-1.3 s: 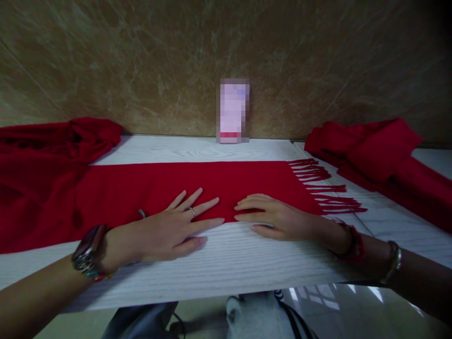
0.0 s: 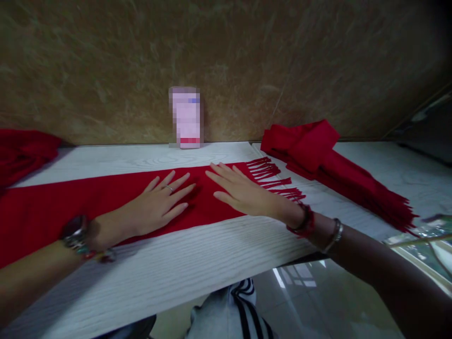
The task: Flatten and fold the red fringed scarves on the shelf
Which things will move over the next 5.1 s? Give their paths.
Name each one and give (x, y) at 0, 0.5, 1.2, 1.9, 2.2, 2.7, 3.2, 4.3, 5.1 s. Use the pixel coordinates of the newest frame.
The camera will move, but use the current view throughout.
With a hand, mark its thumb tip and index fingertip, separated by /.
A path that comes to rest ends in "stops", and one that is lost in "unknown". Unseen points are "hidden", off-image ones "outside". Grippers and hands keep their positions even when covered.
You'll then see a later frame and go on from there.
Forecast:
long red fringed scarf: (106, 198) (106, 198) (106, 198) (106, 198) (106, 198) (74, 216) (52, 223) (6, 242) outside
left hand: (185, 205)/(196, 188) (186, 209)/(184, 183) (187, 211)/(181, 183) (47, 234)/(67, 209) outside/(17, 243) outside unknown
right hand: (216, 198)/(205, 178) (238, 189)/(236, 173) (240, 169)/(241, 158) unknown

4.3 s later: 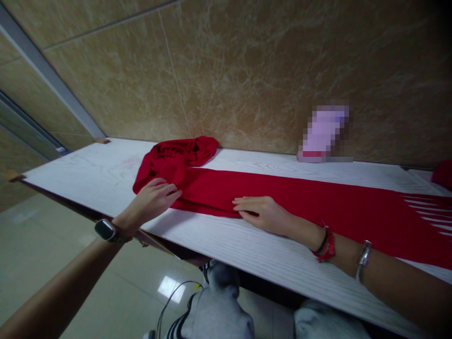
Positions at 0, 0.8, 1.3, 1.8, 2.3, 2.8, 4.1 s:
left hand: (174, 196)/(180, 199) (216, 199)/(221, 189) (221, 204)/(223, 188) (228, 191)/(230, 178) unknown
right hand: (240, 214)/(230, 215) (239, 221)/(232, 225) (236, 216)/(228, 203) (243, 196)/(242, 176) (245, 206)/(251, 184) (266, 220)/(270, 194) (261, 188)/(260, 174)

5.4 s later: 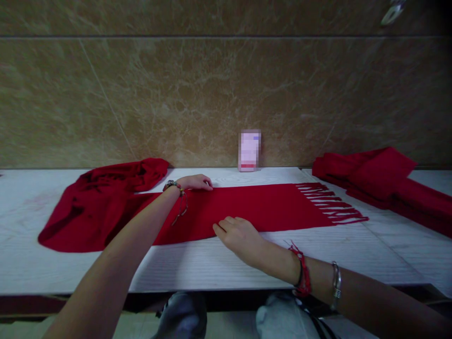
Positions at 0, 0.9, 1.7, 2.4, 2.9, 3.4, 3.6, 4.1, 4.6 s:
long red fringed scarf: (187, 215) (230, 197) (229, 200) (209, 201) (205, 207) (202, 208) (205, 212) stops
left hand: (211, 190)/(210, 192) (270, 147)/(272, 150) (306, 201)/(295, 186) (257, 213)/(265, 204) (253, 224)/(268, 218) (279, 203)/(281, 201) (289, 206)/(274, 190) (285, 204)/(268, 190) (276, 202)/(264, 190)
right hand: (223, 233)/(217, 232) (309, 194)/(288, 179) (328, 208)/(312, 201) (313, 214)/(300, 209) (326, 225)/(307, 219) (323, 215)/(306, 206) (294, 194)/(288, 181) (292, 191)/(287, 179) (294, 195)/(290, 184)

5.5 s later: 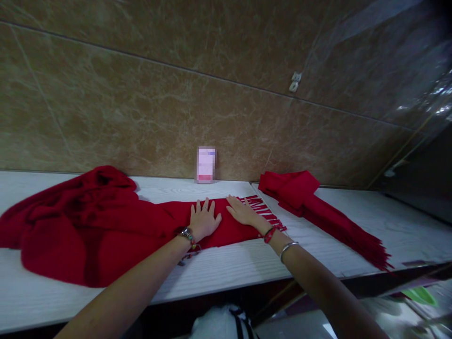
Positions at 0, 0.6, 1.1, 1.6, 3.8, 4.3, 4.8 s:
long red fringed scarf: (152, 226) (152, 226) (152, 226) (152, 226) (145, 230) (148, 231) (141, 234)
left hand: (221, 214)/(213, 203) (217, 213)/(212, 202) (198, 212)/(195, 198) (167, 230)/(178, 212) (8, 174)/outside (124, 220)/(149, 205) (99, 245)/(112, 233)
right hand: (227, 208)/(226, 198) (223, 214)/(221, 203) (217, 209)/(217, 197) (217, 205)/(218, 193) (195, 230)/(196, 214) unknown

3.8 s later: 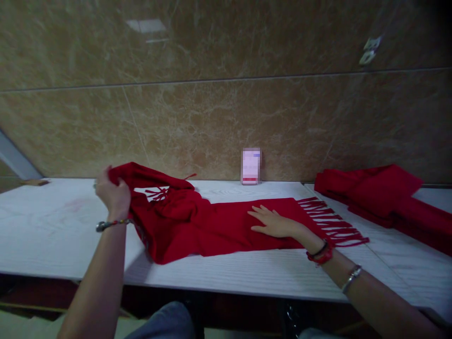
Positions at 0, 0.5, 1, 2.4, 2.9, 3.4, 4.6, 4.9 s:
long red fringed scarf: (205, 224) (209, 225) (207, 227) (213, 225) (215, 225) stops
left hand: (129, 180)/(119, 172) (192, 214)/(208, 203) (180, 232)/(186, 224) (244, 215)/(247, 210) (237, 222)/(223, 216) (219, 212)/(219, 215) (229, 212)/(230, 210) (229, 215)/(225, 217)

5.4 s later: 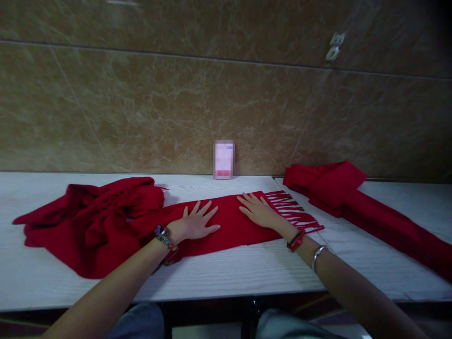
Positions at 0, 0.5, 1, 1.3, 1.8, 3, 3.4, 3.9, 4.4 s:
long red fringed scarf: (169, 226) (169, 226) (169, 226) (169, 226) (169, 226) (181, 224) (186, 218) (188, 215) (178, 219)
left hand: (221, 226)/(219, 209) (238, 215)/(231, 199) (239, 219)/(231, 202) (241, 224)/(231, 202) (242, 228)/(231, 205) (89, 201)/(95, 178) (81, 184)/(93, 178) (66, 195)/(74, 186) (135, 204)/(145, 202)
right hand: (240, 208)/(238, 197) (240, 208)/(237, 198) (242, 206)/(239, 194) (250, 203)/(251, 192) (243, 208)/(241, 195) (232, 219)/(226, 209) (233, 216)/(228, 206) (242, 213)/(236, 202) (224, 236)/(214, 223)

